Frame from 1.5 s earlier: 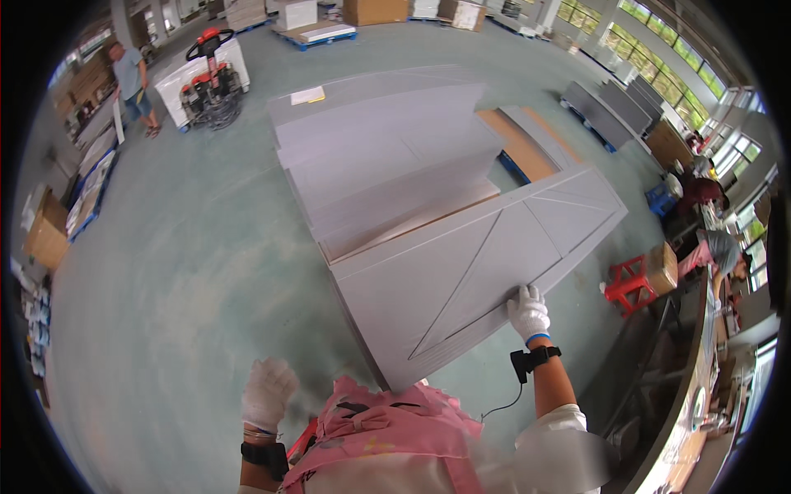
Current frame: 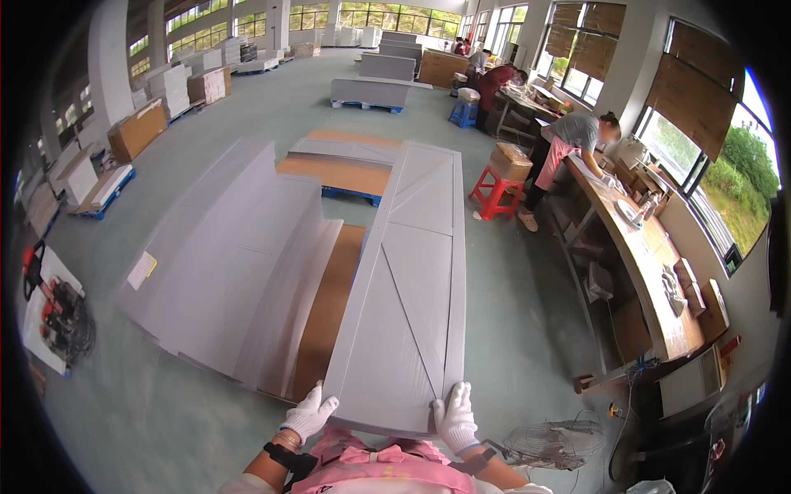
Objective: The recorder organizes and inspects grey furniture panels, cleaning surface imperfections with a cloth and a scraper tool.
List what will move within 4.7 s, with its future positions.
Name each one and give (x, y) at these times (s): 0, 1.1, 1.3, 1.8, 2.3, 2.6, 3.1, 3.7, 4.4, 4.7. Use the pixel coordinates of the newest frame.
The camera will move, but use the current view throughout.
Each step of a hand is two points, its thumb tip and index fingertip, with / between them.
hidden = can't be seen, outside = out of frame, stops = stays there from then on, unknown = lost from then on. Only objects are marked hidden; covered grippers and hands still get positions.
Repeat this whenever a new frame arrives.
grey door panel with diagonal grooves: (409, 282) (405, 319) (402, 318) (408, 314) (408, 314) (408, 315) (410, 317) (407, 315) (401, 322) (401, 321)
small dark sanding pad: (435, 405) hidden hidden (452, 426) (454, 428) (453, 429) (455, 429) hidden hidden hidden
left hand: (336, 400)/(315, 382) (331, 414)/(316, 378) (334, 413)/(317, 377) (325, 400)/(319, 383) (325, 399)/(320, 388) (326, 401)/(320, 392) (328, 400)/(320, 392) (322, 417)/(319, 379) stops
right hand: (436, 403)/(462, 384) (460, 431)/(460, 416) (459, 429)/(459, 415) (461, 423)/(460, 422) (459, 424)/(458, 427) (458, 425)/(457, 431) (460, 424)/(457, 429) (445, 436)/(463, 413) stops

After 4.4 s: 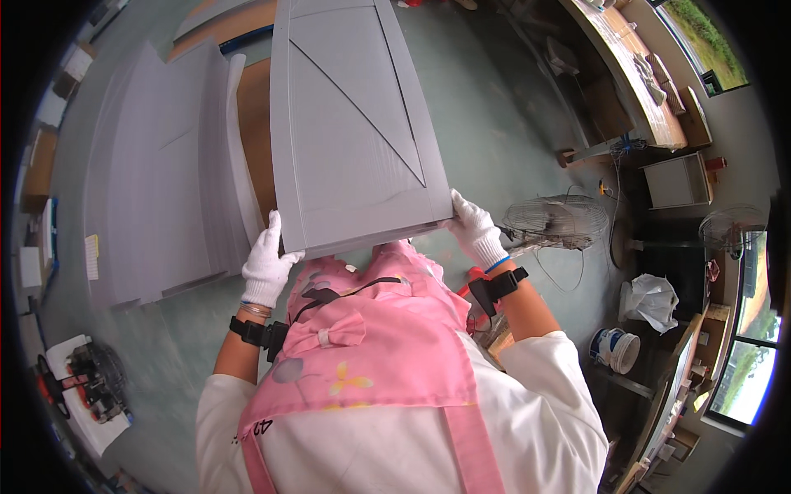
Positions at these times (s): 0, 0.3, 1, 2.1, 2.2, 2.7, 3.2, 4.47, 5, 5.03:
grey door panel with diagonal grooves: (350, 114) (352, 113) (352, 109) (350, 108) (348, 109) (339, 104) (337, 104) (330, 102) (311, 96) (311, 95)
small dark sanding pad: hidden hidden hidden (449, 212) (449, 212) (449, 213) (447, 213) (463, 218) (466, 212) (467, 212)
left hand: (299, 256)/(272, 209) (298, 256)/(273, 209) (296, 252)/(272, 210) (285, 234)/(286, 236) (284, 233)/(285, 235) (277, 234)/(286, 235) (287, 228)/(287, 238) (295, 225)/(303, 228) stops
right hand: (444, 222)/(453, 191) (442, 222)/(453, 192) (441, 220)/(451, 192) (454, 198)/(450, 212) (452, 198)/(450, 213) (449, 198)/(448, 212) (446, 200)/(450, 217) (454, 188)/(459, 207) stops

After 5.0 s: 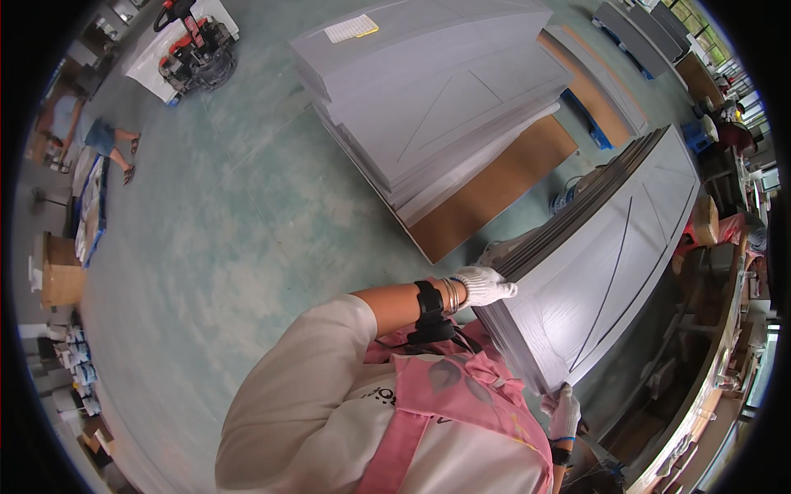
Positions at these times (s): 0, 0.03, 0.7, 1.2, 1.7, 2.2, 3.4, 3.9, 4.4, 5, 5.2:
grey door panel with diagonal grooves: (608, 253) (609, 253) (617, 289) (609, 313) (609, 307) (607, 307) (607, 309) (608, 311) (613, 313) (635, 293) (635, 293)
small dark sanding pad: (550, 401) (551, 402) (553, 391) (543, 391) (531, 386) hidden (535, 385) (545, 390) (547, 382) stops
left hand: (518, 291)/(504, 290) (518, 291)/(504, 290) (509, 287)/(489, 274) (508, 257)/(480, 239) (513, 240)/(485, 221) (520, 237)/(494, 231) (515, 242)/(491, 233) (516, 238)/(489, 235) (525, 258)/(506, 245) (517, 263)/(484, 254) (520, 268)/(488, 257)
right hand: (571, 385)/(554, 392) (571, 385)/(554, 392) (566, 383)/(547, 394) (555, 392)/(543, 384) (531, 394)/(535, 379) (540, 386)/(544, 374) (532, 388)/(537, 377) (546, 395)/(543, 384) (557, 384)/(538, 383) (553, 386)/(540, 383) (550, 384)/(540, 380)

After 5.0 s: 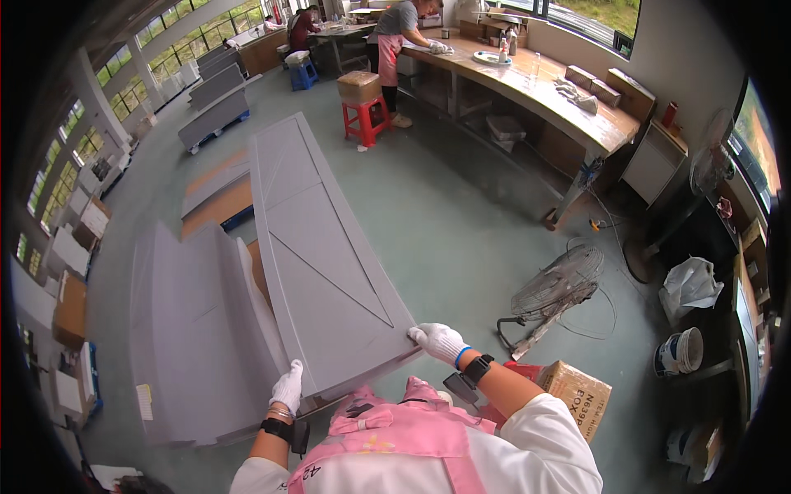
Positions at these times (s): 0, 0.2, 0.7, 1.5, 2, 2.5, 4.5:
left hand: (297, 360)/(299, 379) (299, 360)/(301, 377) (299, 357)/(303, 370) (304, 345)/(308, 356) (302, 350)/(307, 362) (294, 352)/(299, 363) (279, 351)/(291, 353)
right hand: (412, 331)/(418, 339) (414, 332)/(420, 335) (414, 330)/(418, 332) (413, 328)/(418, 333) (413, 328)/(417, 332) (412, 328)/(417, 334) (396, 337)/(402, 341)

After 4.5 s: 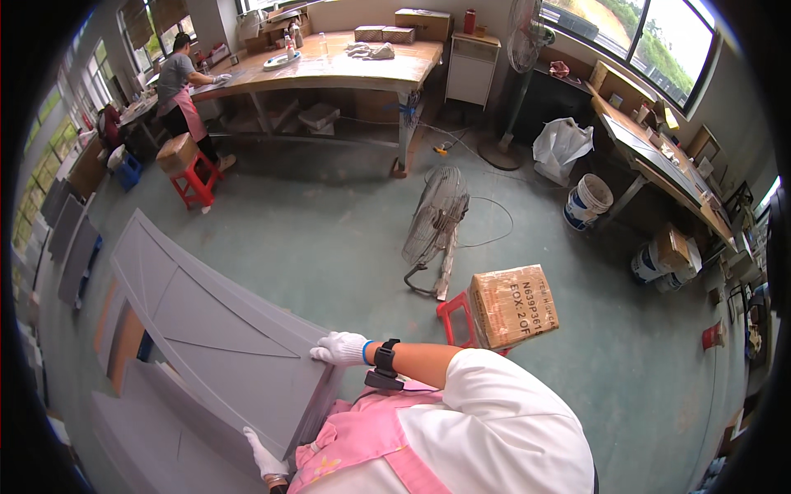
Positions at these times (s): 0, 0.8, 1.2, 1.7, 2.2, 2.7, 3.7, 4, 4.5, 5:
left hand: (242, 431)/(255, 426) (242, 431)/(254, 428) (244, 429)/(256, 426) (240, 427)/(252, 428) (239, 417)/(251, 418) (261, 364)/(266, 370) (274, 340)/(278, 349) (254, 368)/(264, 375) (247, 430)/(269, 435) (256, 435)/(274, 435)

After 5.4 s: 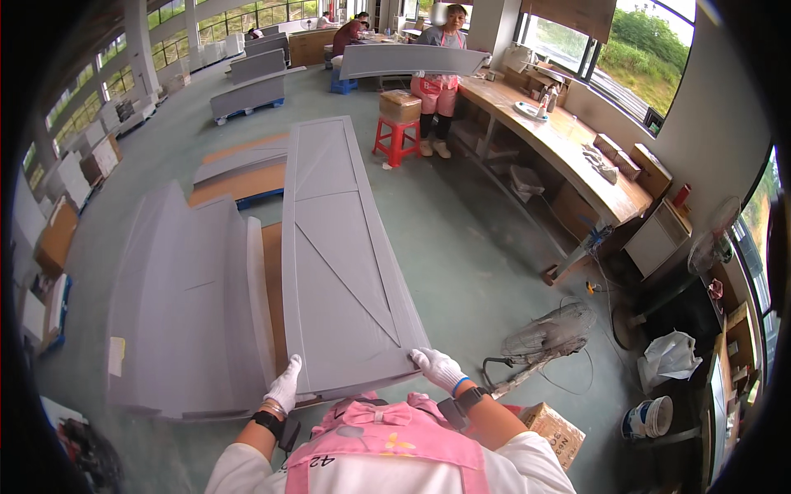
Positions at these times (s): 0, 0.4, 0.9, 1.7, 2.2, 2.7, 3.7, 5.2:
grey door panel with diagonal grooves: (412, 61) (412, 61) (412, 61) (412, 61) (412, 61) (412, 61) (355, 285) (292, 219)
left hand: (295, 354)/(300, 365) (294, 355)/(300, 364) (293, 353)/(305, 364) (281, 355)/(297, 366) (276, 354)/(302, 364) (284, 376)/(271, 348) (292, 365)/(282, 364) (298, 361)/(312, 362)
right hand: (416, 354)/(417, 356) (416, 354)/(418, 356) (417, 353)/(417, 356) (417, 352)/(418, 353) (424, 350)/(422, 356) (425, 342)/(424, 354) (418, 370)/(427, 348) (412, 343)/(424, 349)

